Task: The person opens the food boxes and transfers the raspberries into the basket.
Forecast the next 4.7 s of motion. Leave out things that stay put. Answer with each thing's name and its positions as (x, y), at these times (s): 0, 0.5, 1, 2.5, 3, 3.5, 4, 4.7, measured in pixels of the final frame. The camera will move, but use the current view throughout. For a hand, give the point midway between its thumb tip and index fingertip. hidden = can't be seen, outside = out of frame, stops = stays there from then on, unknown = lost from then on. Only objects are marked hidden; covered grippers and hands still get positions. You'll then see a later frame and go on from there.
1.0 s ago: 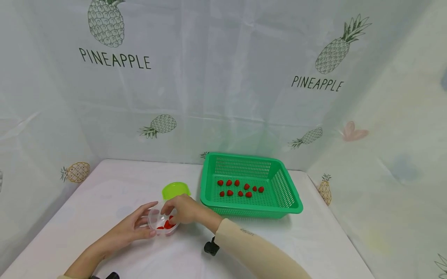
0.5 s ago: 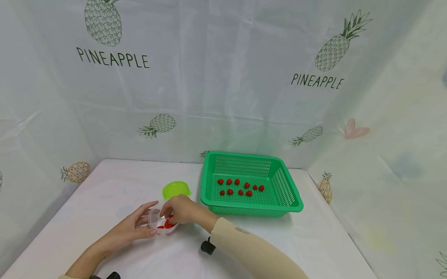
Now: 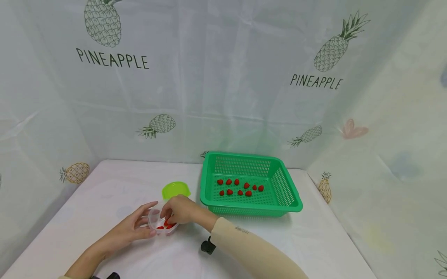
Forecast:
red raspberry: (168, 224) (168, 208) (193, 184) (254, 188) (253, 192) stops
right hand: (163, 224) (165, 211) (192, 187) (258, 190) (255, 195) (255, 189) (237, 178) (197, 184)

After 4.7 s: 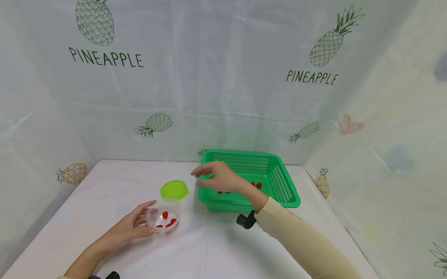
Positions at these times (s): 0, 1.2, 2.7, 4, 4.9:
red raspberry: (168, 225) (168, 225) hidden hidden (162, 210)
right hand: (194, 182) (163, 214) (162, 227) (161, 225) (160, 207)

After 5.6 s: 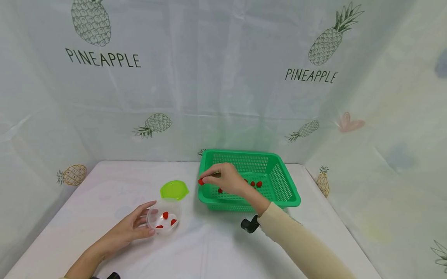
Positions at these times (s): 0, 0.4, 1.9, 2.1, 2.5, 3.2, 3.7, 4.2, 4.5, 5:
red raspberry: (201, 182) (240, 177) (259, 191) stops
right hand: (201, 183) (242, 178) (261, 191) (262, 191) (260, 185) (219, 183) (186, 193) (168, 209) (165, 214) (166, 220)

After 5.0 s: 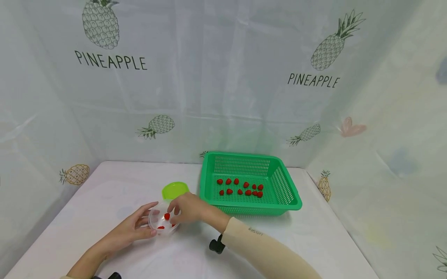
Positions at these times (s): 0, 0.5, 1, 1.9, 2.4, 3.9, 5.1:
red raspberry: (173, 226) hidden hidden hidden (166, 218) (227, 184) (226, 197)
right hand: (168, 221) (167, 224) (166, 225) (166, 229) (164, 222) (226, 186) (227, 199)

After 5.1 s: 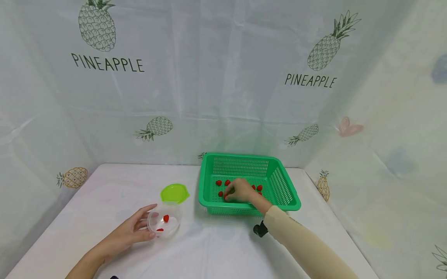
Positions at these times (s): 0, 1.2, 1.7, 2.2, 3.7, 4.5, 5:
right hand: (226, 201) (200, 189) (176, 202) (165, 212) (160, 225) (158, 223) (159, 220)

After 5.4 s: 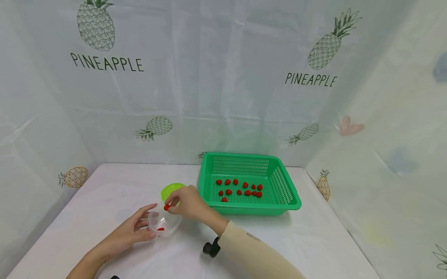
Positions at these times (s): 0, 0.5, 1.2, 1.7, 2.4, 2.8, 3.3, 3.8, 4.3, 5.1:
red raspberry: (166, 208) (195, 186) (233, 185) (236, 191) (235, 197) stops
right hand: (165, 209) (195, 190) (235, 187) (237, 194) (237, 200) (238, 200) (230, 188) (208, 190) (183, 201) (165, 219)

